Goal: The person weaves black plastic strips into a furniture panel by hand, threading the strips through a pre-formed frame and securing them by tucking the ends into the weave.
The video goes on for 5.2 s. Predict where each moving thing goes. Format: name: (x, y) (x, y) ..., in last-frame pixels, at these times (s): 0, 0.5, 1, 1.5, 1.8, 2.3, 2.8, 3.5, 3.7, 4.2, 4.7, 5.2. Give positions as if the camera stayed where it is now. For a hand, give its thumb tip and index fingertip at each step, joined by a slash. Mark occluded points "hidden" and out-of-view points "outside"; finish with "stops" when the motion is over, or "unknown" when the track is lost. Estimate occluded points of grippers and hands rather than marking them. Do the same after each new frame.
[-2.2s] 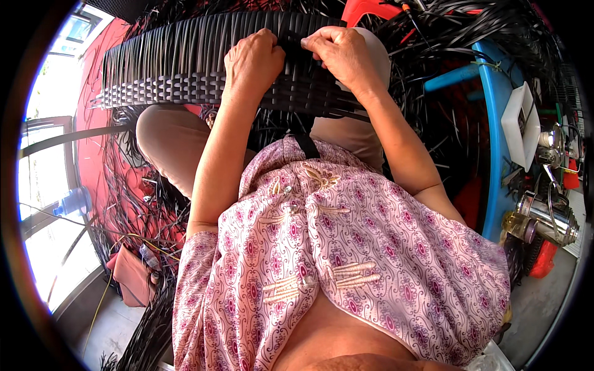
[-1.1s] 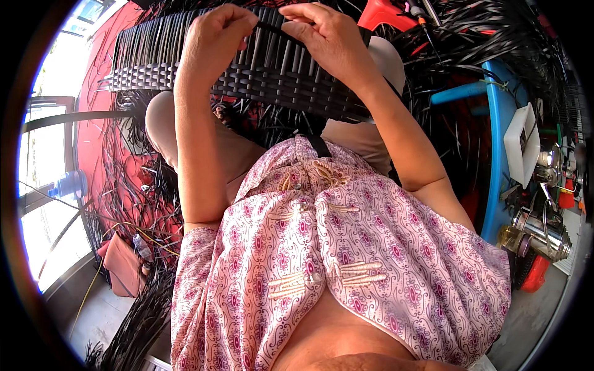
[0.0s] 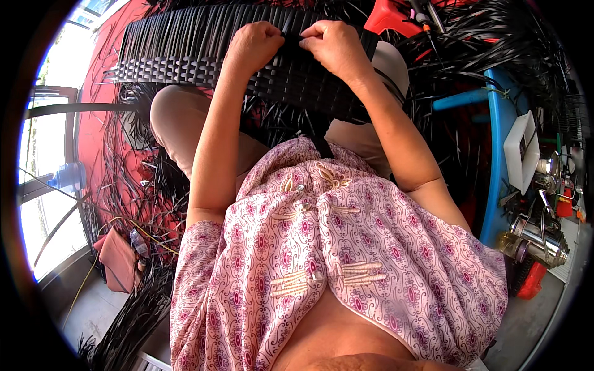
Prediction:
black plastic weaving strip: (292, 38) (289, 41) (271, 36) (251, 12) (270, 27) (271, 33) (270, 36) (241, 21) (232, 12) (234, 19) (238, 12) (253, 17)
black woven furniture panel: (251, 61) (248, 59) (248, 57) (241, 59) (245, 61) (247, 63) (246, 61) (239, 57) (236, 55) (235, 60) (236, 57) (248, 58)
left hand: (278, 39)/(273, 35) (282, 41)/(278, 39) (258, 31)/(255, 35) (237, 4)/(238, 8) (262, 27)/(256, 29) (258, 32)/(257, 31) (263, 35)/(260, 36) (222, 16)/(222, 20) (224, 13)/(222, 17) (228, 12)/(229, 11) (226, 5)/(228, 6) (250, 26)/(241, 24)
right hand: (302, 42)/(305, 36) (297, 45)/(298, 41) (286, 37)/(295, 28) (258, 19)/(258, 22) (278, 25)/(280, 28) (283, 31)/(289, 33) (278, 36)/(285, 34) (254, 17)/(263, 9) (237, 16)/(242, 7) (237, 23)/(239, 24) (243, 16)/(247, 20) (257, 15)/(262, 19)

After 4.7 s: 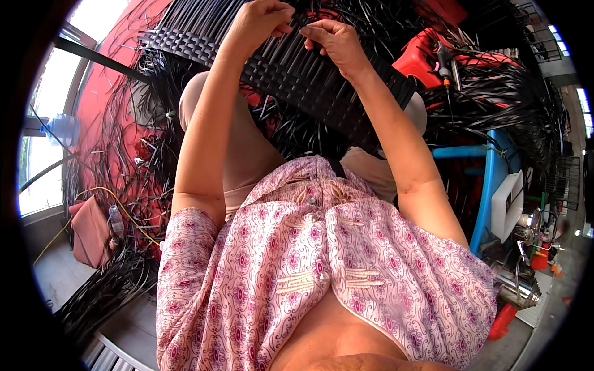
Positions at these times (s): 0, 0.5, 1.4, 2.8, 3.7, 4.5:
black plastic weaving strip: (297, 24) (305, 33) (299, 40) (291, 4) (304, 34) (288, 39)
black woven furniture panel: (281, 65) (289, 70) (284, 64) (281, 56) (296, 68) (287, 63)
left hand: (289, 14)/(288, 14) (299, 41)/(291, 35) (293, 39)/(291, 40) outside (291, 31)/(293, 33) (284, 32)/(279, 36)
right hand: (303, 30)/(302, 35) (312, 33)/(314, 38) (304, 41)/(307, 44) (295, 10)/(296, 16) (315, 36)/(319, 39) (296, 37)/(303, 37)

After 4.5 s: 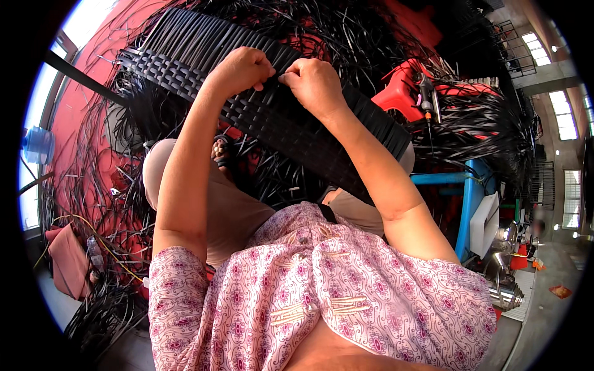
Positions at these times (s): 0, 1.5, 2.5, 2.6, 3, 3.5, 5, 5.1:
black plastic weaving strip: (276, 79) (265, 65) (245, 57) (238, 52) (227, 31) (244, 45) (235, 57) (235, 57)
black woven furniture panel: (274, 104) (267, 101) (256, 97) (254, 96) (247, 89) (261, 95) (254, 97) (254, 98)
left hand: (272, 70)/(267, 75) (253, 65)/(256, 66) (226, 47)/(226, 51) (221, 42)/(220, 46) (218, 32)/(221, 37) (234, 57)/(231, 51) (229, 56)/(229, 57) (228, 57)/(228, 57)
right hand: (284, 77)/(291, 76) (272, 64)/(274, 63) (255, 65)/(262, 54) (249, 51)/(256, 44) (234, 32)/(231, 36) (248, 39)/(249, 34) (237, 61)/(239, 49) (237, 62)/(239, 49)

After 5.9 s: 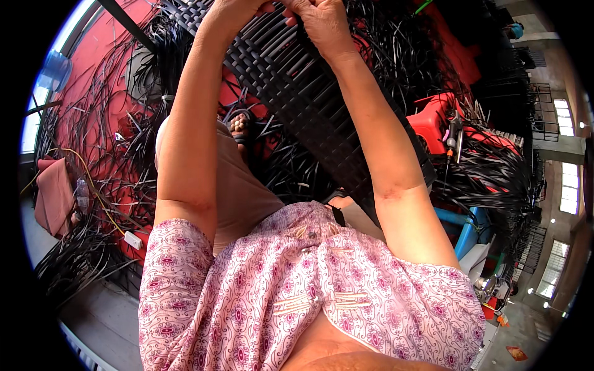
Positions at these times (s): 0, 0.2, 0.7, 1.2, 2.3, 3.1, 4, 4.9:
black plastic weaving strip: (281, 5) (284, 1) (291, 14) (293, 10) (287, 5) (281, 6) (291, 16) (287, 20)
left hand: outside (270, 4)/(270, 5) (274, 26)/(273, 25) (272, 18)/(275, 19) (265, 12)/(268, 11) (267, 20)/(268, 18) (280, 19)/(281, 19) (282, 22)/(282, 20)
right hand: outside outside/(290, 3) (304, 7)/(300, 7) (306, 7)/(300, 8) (302, 4)/(297, 6) (288, 0)/(286, 2) (293, 16)/(295, 19) (294, 23)/(302, 19)

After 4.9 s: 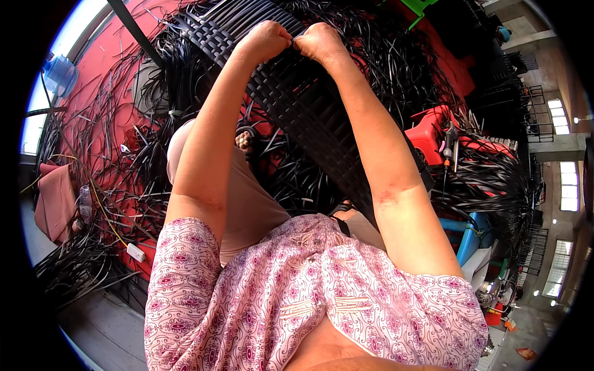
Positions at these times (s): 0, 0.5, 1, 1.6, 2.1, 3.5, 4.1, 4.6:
black plastic weaving strip: (292, 42) (290, 44) (287, 43) (274, 20) (259, 12) (270, 30) (273, 31) (262, 33)
black woven furniture panel: (304, 100) (304, 98) (301, 100) (299, 90) (293, 91) (296, 93) (298, 96) (306, 107)
left hand: (289, 44)/(288, 42) (286, 39)/(287, 39) (283, 37)/(280, 40) outside/(262, 1) outside (261, 26)/(260, 23) (265, 34)/(267, 25) (258, 35)/(257, 32)
right hand: (299, 44)/(306, 41) (289, 47)/(297, 44) (301, 43)/(299, 34) (272, 3)/(267, 7) (277, 10)/(272, 15) (275, 32)/(276, 34) (280, 34)/(284, 29) (273, 31)/(275, 34)

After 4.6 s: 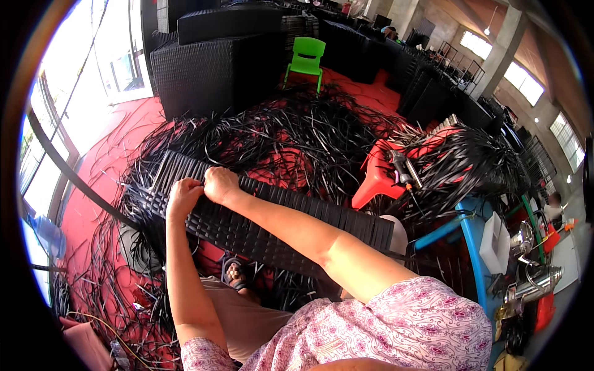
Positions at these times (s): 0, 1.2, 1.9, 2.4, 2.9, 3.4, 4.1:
black plastic weaving strip: (202, 186) (201, 185) (187, 172) (183, 171) (197, 176) (193, 177) (194, 180)
black woven furniture panel: (265, 227) (264, 222) (249, 222) (241, 227) (241, 226) (245, 227) (247, 226)
left hand: (200, 190)/(198, 187) (199, 185)/(196, 190) (183, 173)/(182, 181) (175, 164)/(176, 167) (169, 172)/(171, 173) (192, 183)/(188, 179) (189, 178)/(187, 174)
right hand: (209, 181)/(212, 182) (207, 183)/(210, 179) (187, 170)/(192, 166) (183, 169)/(184, 175) (182, 168)/(182, 173) (192, 172)/(193, 176) (198, 181)/(202, 184)

